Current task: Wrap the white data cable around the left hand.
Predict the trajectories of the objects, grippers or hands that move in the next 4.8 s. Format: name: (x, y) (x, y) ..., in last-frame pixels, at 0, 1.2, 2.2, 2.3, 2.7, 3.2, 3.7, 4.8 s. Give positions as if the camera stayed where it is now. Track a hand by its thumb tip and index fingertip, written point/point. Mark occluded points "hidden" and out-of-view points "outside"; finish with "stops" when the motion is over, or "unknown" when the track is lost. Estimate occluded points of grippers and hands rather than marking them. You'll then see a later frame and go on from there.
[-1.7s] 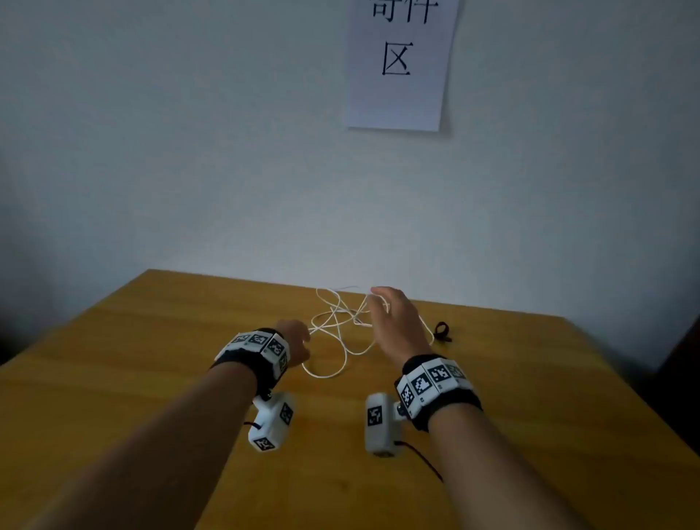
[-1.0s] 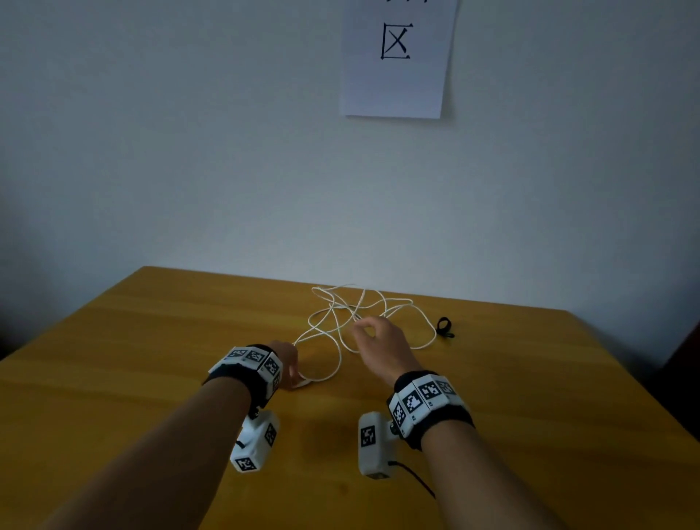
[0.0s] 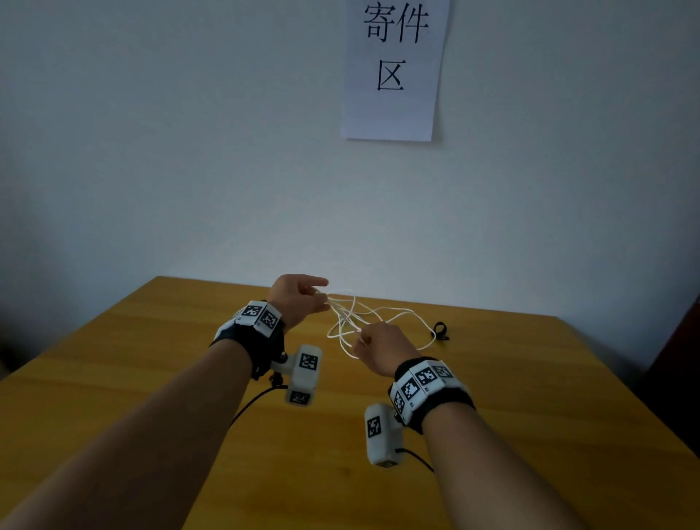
white data cable: (355, 320) (348, 316) (366, 317) (363, 324) (362, 329) (370, 333) (368, 319) (363, 348)
left hand: (324, 298)/(325, 286) (312, 313)/(324, 311) (362, 298)/(355, 291) (346, 299)/(339, 303) (349, 329)/(311, 357) (370, 293)/(348, 325) (353, 261)/(368, 261) (370, 316)/(347, 333)
right hand: (357, 341)/(368, 358) (363, 306)/(353, 320) (349, 356)/(362, 371) (357, 362)/(372, 377) (364, 326)/(382, 341) (366, 312)/(374, 342) (355, 357)/(353, 359) (368, 314)/(383, 342)

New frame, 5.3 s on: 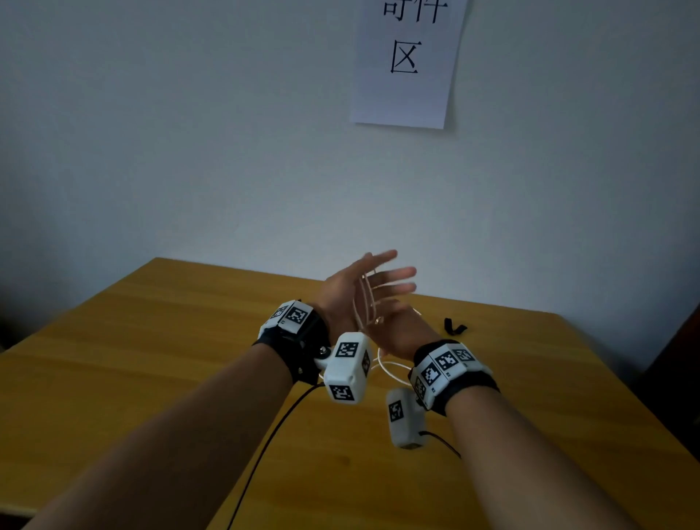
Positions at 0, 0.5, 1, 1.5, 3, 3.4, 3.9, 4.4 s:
white data cable: (372, 315) (353, 320) (363, 359) (372, 359) (362, 329) (355, 324) (356, 346) (363, 356)
left hand: (376, 255)/(398, 258) (357, 255)/(363, 240) (365, 315)/(345, 342) (368, 278)/(346, 300) (385, 285)/(389, 271) (373, 309)/(355, 324) (375, 315)/(355, 314) (369, 297)/(345, 301)
right hand: (366, 319)/(367, 333) (364, 337)/(367, 347) (365, 318)/(377, 323) (391, 296)/(385, 313) (402, 343)/(385, 341) (391, 333)/(372, 337) (377, 347)/(383, 324) (373, 302)/(385, 296)

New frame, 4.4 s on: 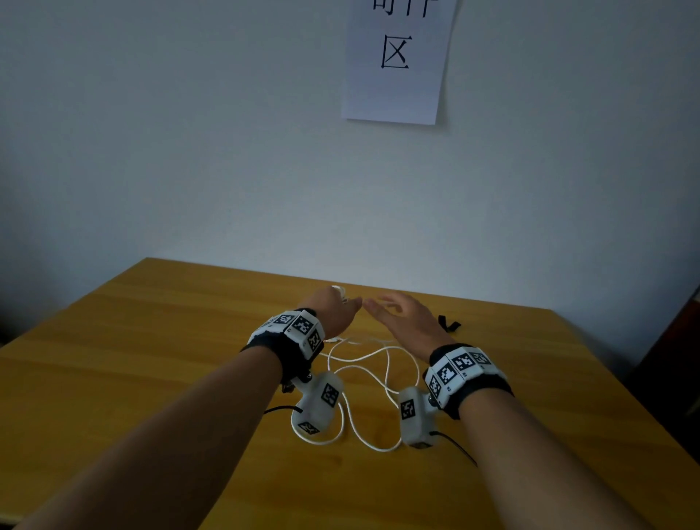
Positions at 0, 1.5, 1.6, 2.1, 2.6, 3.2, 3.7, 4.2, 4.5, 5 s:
white data cable: (355, 355) (352, 306) (350, 301) (345, 319) (323, 330) (349, 338) (330, 310) (343, 333) (349, 334) (349, 299)
left hand: (360, 295)/(337, 300) (381, 274)/(381, 247) (378, 282)/(381, 257) (364, 308)/(351, 316) (320, 287)/(300, 312) (360, 259)/(354, 281) (345, 274)/(356, 281) (362, 301)/(340, 339) (365, 288)/(336, 305) (352, 248)/(354, 266)
right hand: (364, 300)/(377, 294) (365, 340)/(362, 341) (363, 332)/(362, 341) (358, 325)/(358, 328) (371, 305)/(375, 319) (375, 299)/(370, 319) (350, 337)/(348, 339) (354, 311)/(362, 311) (366, 292)/(375, 316) (363, 319)/(363, 323)

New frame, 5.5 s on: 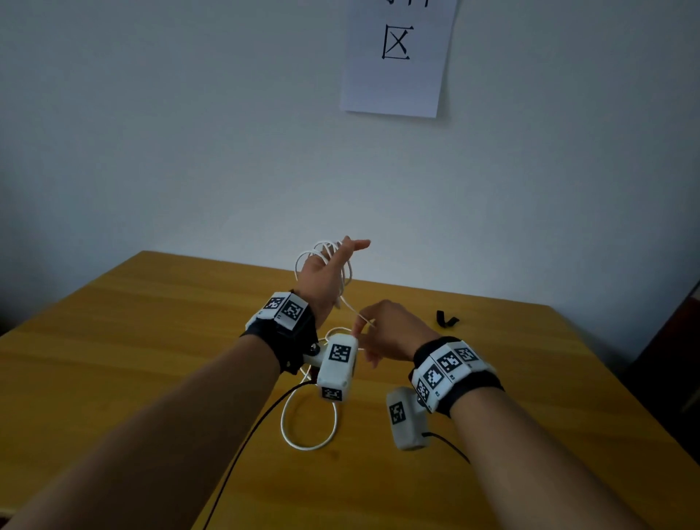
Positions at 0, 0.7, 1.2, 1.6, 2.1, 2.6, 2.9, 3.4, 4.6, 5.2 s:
white data cable: (330, 279) (337, 299) (343, 305) (357, 316) (355, 298) (335, 276) (329, 285) (333, 308) (341, 272) (302, 269)
left hand: (351, 239)/(368, 242) (363, 289)/(335, 319) (355, 285)/(322, 292) (365, 290)/(338, 301) (369, 264)/(390, 266) (355, 281)/(356, 251) (349, 292)/(353, 257) (362, 305)/(332, 339) (333, 229)/(347, 224) (333, 252)/(322, 230)
right hand: (356, 336)/(356, 341) (384, 315)/(395, 325) (384, 302)/(404, 320) (390, 298)/(390, 304) (379, 331)/(372, 332) (378, 349)/(353, 308) (375, 350)/(354, 313) (383, 326)/(371, 311) (355, 317)/(364, 318) (350, 323)/(362, 334)

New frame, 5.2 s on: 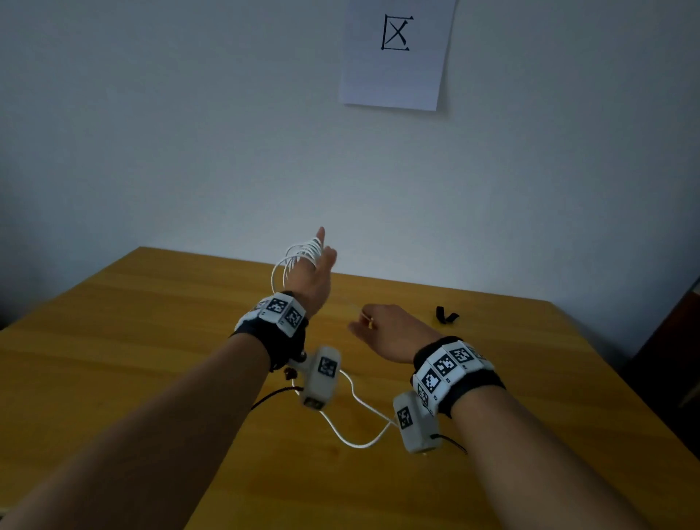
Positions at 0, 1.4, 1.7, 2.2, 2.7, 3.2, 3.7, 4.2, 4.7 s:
white data cable: (301, 264) (350, 289) (339, 285) (327, 281) (289, 298) (313, 306) (352, 309) (328, 281) (314, 291)
left hand: (331, 247)/(320, 225) (352, 251)/(331, 276) (351, 247)/(361, 243) (361, 282)/(361, 258) (324, 312)/(292, 330) (343, 301)/(303, 314) (353, 264)/(326, 289) (318, 236)/(331, 264) (349, 303)/(326, 327)
right hand: (349, 319)/(362, 330) (370, 309)/(364, 326) (350, 316)/(345, 314) (350, 351)/(343, 329) (370, 313)/(391, 342) (412, 331)/(414, 328) (373, 304)/(371, 325) (358, 330)/(356, 333) (347, 343)/(338, 326)

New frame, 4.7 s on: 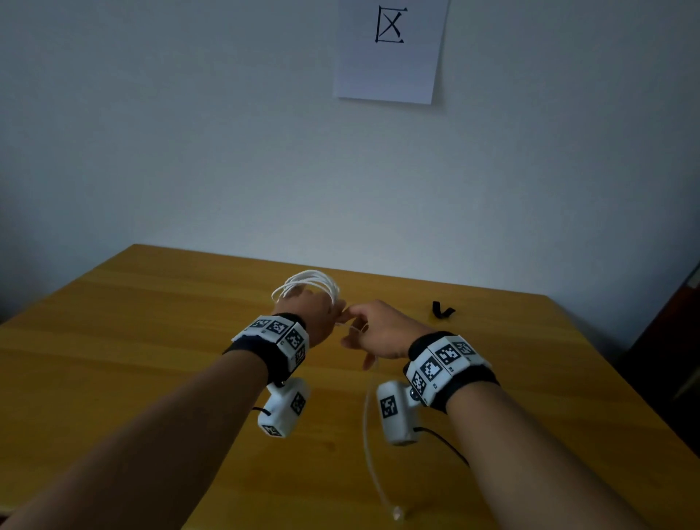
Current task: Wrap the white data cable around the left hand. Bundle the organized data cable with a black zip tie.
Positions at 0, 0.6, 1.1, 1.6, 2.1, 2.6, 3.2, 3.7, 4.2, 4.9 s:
white data cable: (308, 286) (322, 326) (345, 279) (301, 284) (316, 305) (328, 314) (351, 349) (352, 335) (372, 317) (372, 304)
left hand: (344, 298)/(321, 322) (343, 305)/(306, 317) (338, 240)/(331, 270) (337, 275)/(337, 304) (347, 296)/(338, 326) (354, 290)/(346, 327) (374, 299)/(344, 328) (363, 283)/(354, 316) (367, 295)/(373, 309) (363, 278)/(373, 283)
right hand: (342, 338)/(333, 321) (366, 295)/(380, 320) (353, 304)/(353, 317) (348, 330)/(342, 328) (354, 313)/(352, 318) (351, 311)/(350, 317) (350, 316)/(342, 312) (357, 299)/(352, 310) (386, 288)/(378, 292) (380, 284)/(380, 285)

